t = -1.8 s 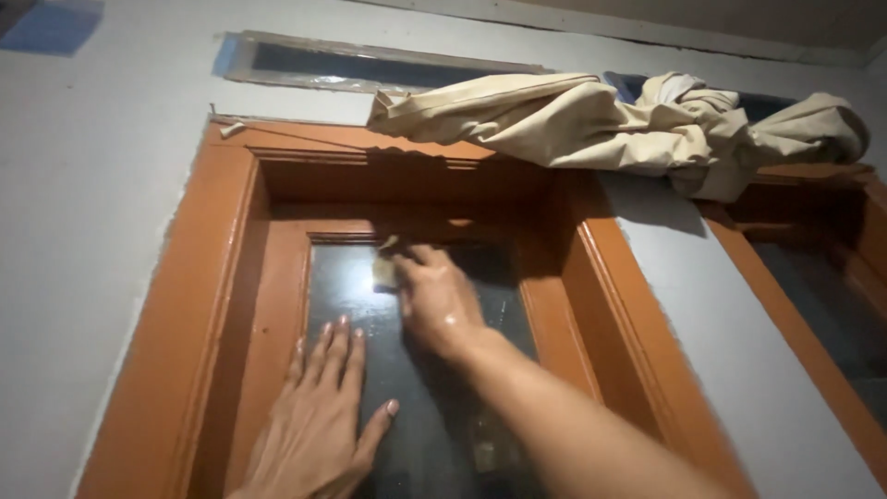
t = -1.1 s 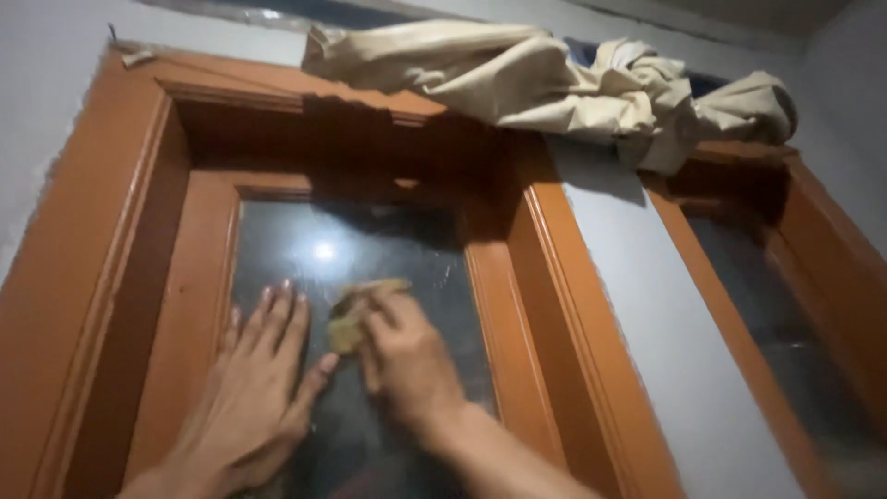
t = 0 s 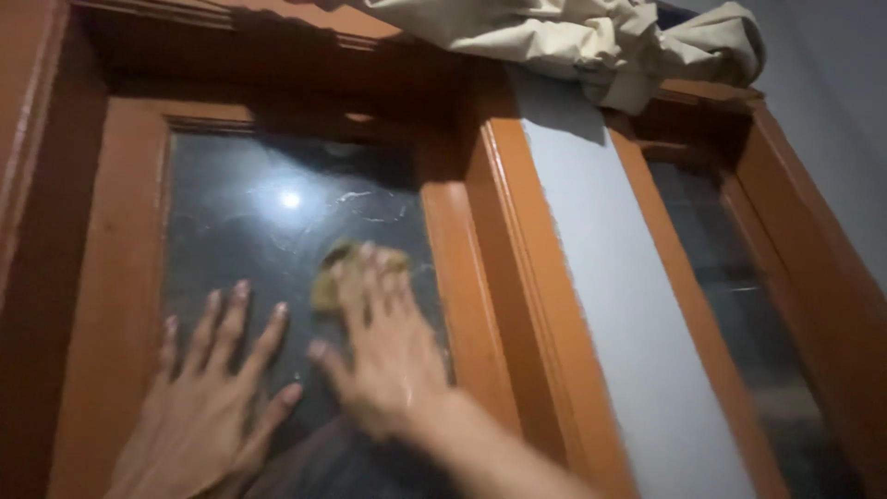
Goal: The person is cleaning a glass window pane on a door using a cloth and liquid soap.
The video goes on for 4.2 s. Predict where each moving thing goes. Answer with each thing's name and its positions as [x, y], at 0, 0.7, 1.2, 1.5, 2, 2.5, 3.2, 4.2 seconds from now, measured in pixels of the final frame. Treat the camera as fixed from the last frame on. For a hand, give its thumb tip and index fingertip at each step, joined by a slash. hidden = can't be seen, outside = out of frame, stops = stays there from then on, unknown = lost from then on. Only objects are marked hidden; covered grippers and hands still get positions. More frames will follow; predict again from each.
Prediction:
yellow-green cleaning cloth: [355, 276] [380, 317] [382, 347] [376, 401] [380, 403] [397, 412] outside outside
left hand: [295, 387]/[281, 303] [296, 431]/[283, 342] [291, 478]/[265, 384] [299, 491]/[268, 398] outside/[262, 418] outside/[233, 477] outside outside
right hand: [322, 331]/[364, 252] [331, 386]/[365, 300] [318, 411]/[364, 327] outside/[343, 396] outside/[350, 408] outside/[369, 398] outside outside

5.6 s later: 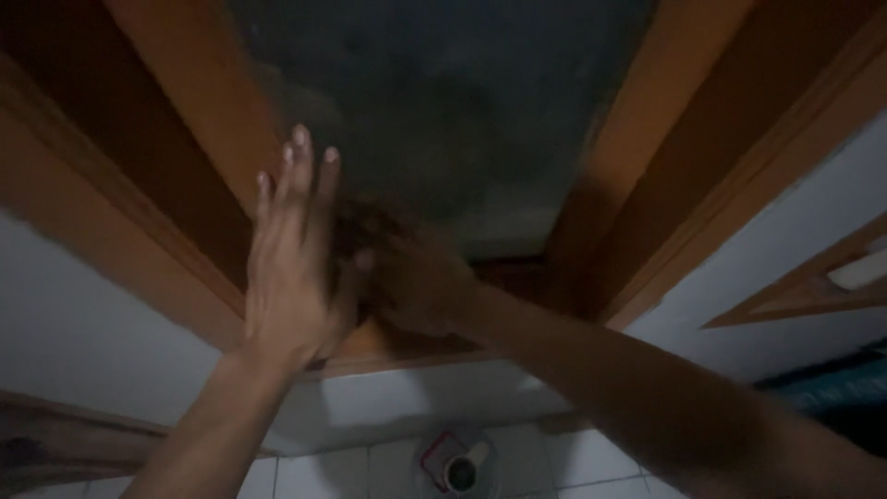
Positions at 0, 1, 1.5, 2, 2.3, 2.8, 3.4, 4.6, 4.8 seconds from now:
yellow-green cleaning cloth: [367, 236] [507, 264] [415, 266] [353, 256] [327, 153] hidden hidden hidden hidden
left hand: [364, 246]/[329, 150] [426, 324]/[401, 250] [400, 321]/[370, 253] [361, 326]/[331, 248] [328, 253]/[300, 192] unknown
right hand: [359, 291]/[342, 233] [478, 306]/[483, 273] [402, 324]/[400, 280] [351, 333]/[334, 272] [333, 246]/[308, 188] unknown

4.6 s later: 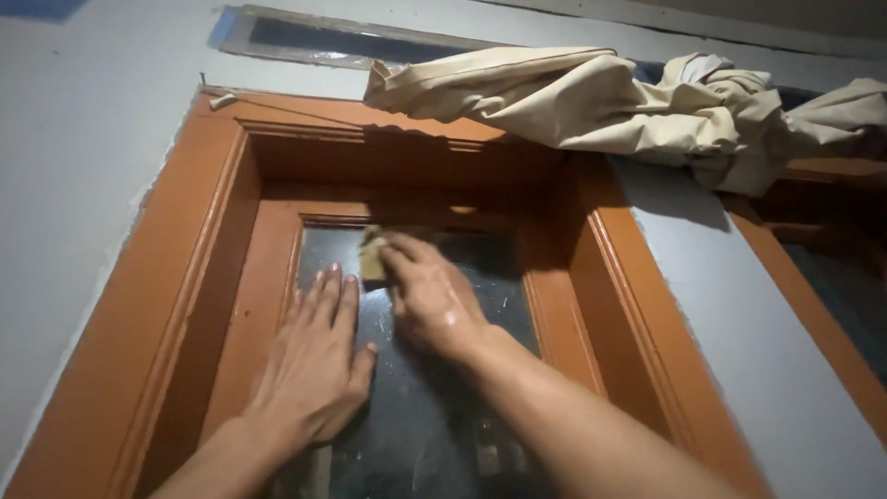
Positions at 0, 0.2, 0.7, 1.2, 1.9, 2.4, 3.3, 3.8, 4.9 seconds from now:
yellow-green cleaning cloth: [384, 255] [426, 264] [377, 255] [352, 253] [452, 290] [459, 305] [475, 472] outside outside
left hand: [370, 343]/[345, 270] [375, 337]/[345, 266] [378, 345]/[334, 250] [374, 351]/[335, 257] [424, 391]/[403, 312] [413, 414]/[392, 330] outside/[401, 447] outside outside
right hand: [394, 276]/[382, 245] [437, 277]/[427, 246] [393, 277]/[373, 238] [358, 289]/[348, 260] [469, 308]/[454, 275] [468, 332]/[459, 287] outside/[465, 454] outside outside

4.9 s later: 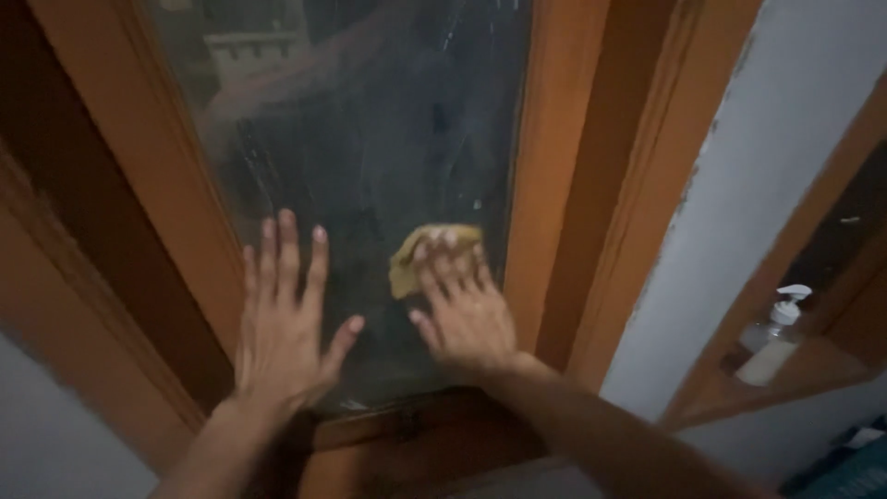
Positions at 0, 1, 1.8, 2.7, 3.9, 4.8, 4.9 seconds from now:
yellow-green cleaning cloth: [432, 258] [439, 341] [345, 407] [442, 291] hidden hidden hidden
left hand: [367, 316]/[316, 230] [342, 407]/[303, 336] [333, 473]/[308, 381] [398, 390]/[367, 322] outside unknown
right hand: [411, 313]/[423, 247] [426, 394]/[424, 347] [337, 466]/[327, 424] [409, 345]/[430, 289] unknown

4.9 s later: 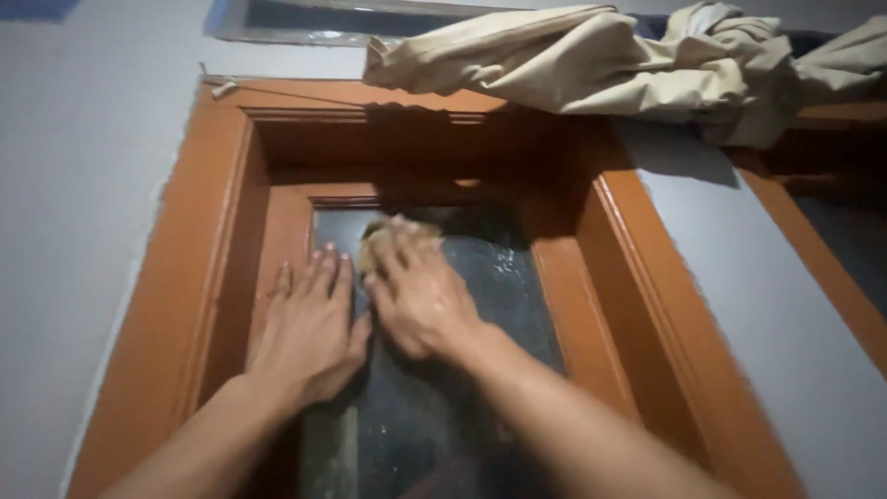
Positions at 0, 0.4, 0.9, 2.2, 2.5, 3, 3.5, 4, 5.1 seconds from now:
yellow-green cleaning cloth: [394, 244] [396, 234] [355, 243] [370, 234] [430, 243] [371, 282] [365, 242] [424, 245] [383, 288]
left hand: [363, 316]/[336, 255] [355, 319]/[331, 253] [339, 301]/[321, 228] [374, 288]/[325, 230] [375, 305]/[336, 254] [366, 285]/[323, 231] [369, 278]/[317, 229] [374, 311]/[336, 253] [363, 314]/[330, 272]
right hand: [378, 280]/[393, 234] [378, 263]/[400, 224] [339, 279]/[322, 249] [362, 274]/[346, 239] [439, 256]/[436, 242] [363, 325]/[349, 272] [326, 312]/[317, 244] [402, 269]/[424, 228] [355, 337]/[366, 273]

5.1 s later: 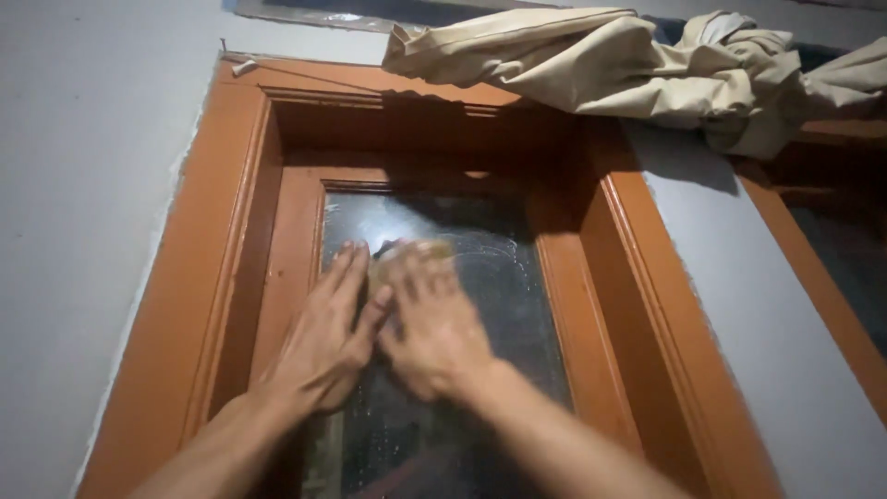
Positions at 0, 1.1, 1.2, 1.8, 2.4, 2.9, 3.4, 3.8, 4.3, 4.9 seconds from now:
yellow-green cleaning cloth: [407, 266] [378, 392] [406, 389] [471, 334] [426, 354] [438, 361] [451, 333] [443, 280] [434, 250] [400, 262]
left hand: [389, 290]/[354, 246] [376, 307]/[351, 262] [375, 310]/[354, 264] [385, 344]/[356, 299] [409, 416]/[378, 331] [414, 438]/[381, 356] [405, 390]/[372, 324] [386, 350]/[361, 297] [387, 345]/[351, 289] [397, 343]/[357, 282]
right hand: [375, 314]/[392, 249] [352, 490]/[359, 407] [370, 478]/[384, 376] [431, 389]/[460, 319] [388, 425]/[414, 336] [411, 436]/[431, 351] [417, 390]/[448, 315] [404, 314]/[438, 261] [403, 276]/[427, 229] [374, 305]/[391, 249]

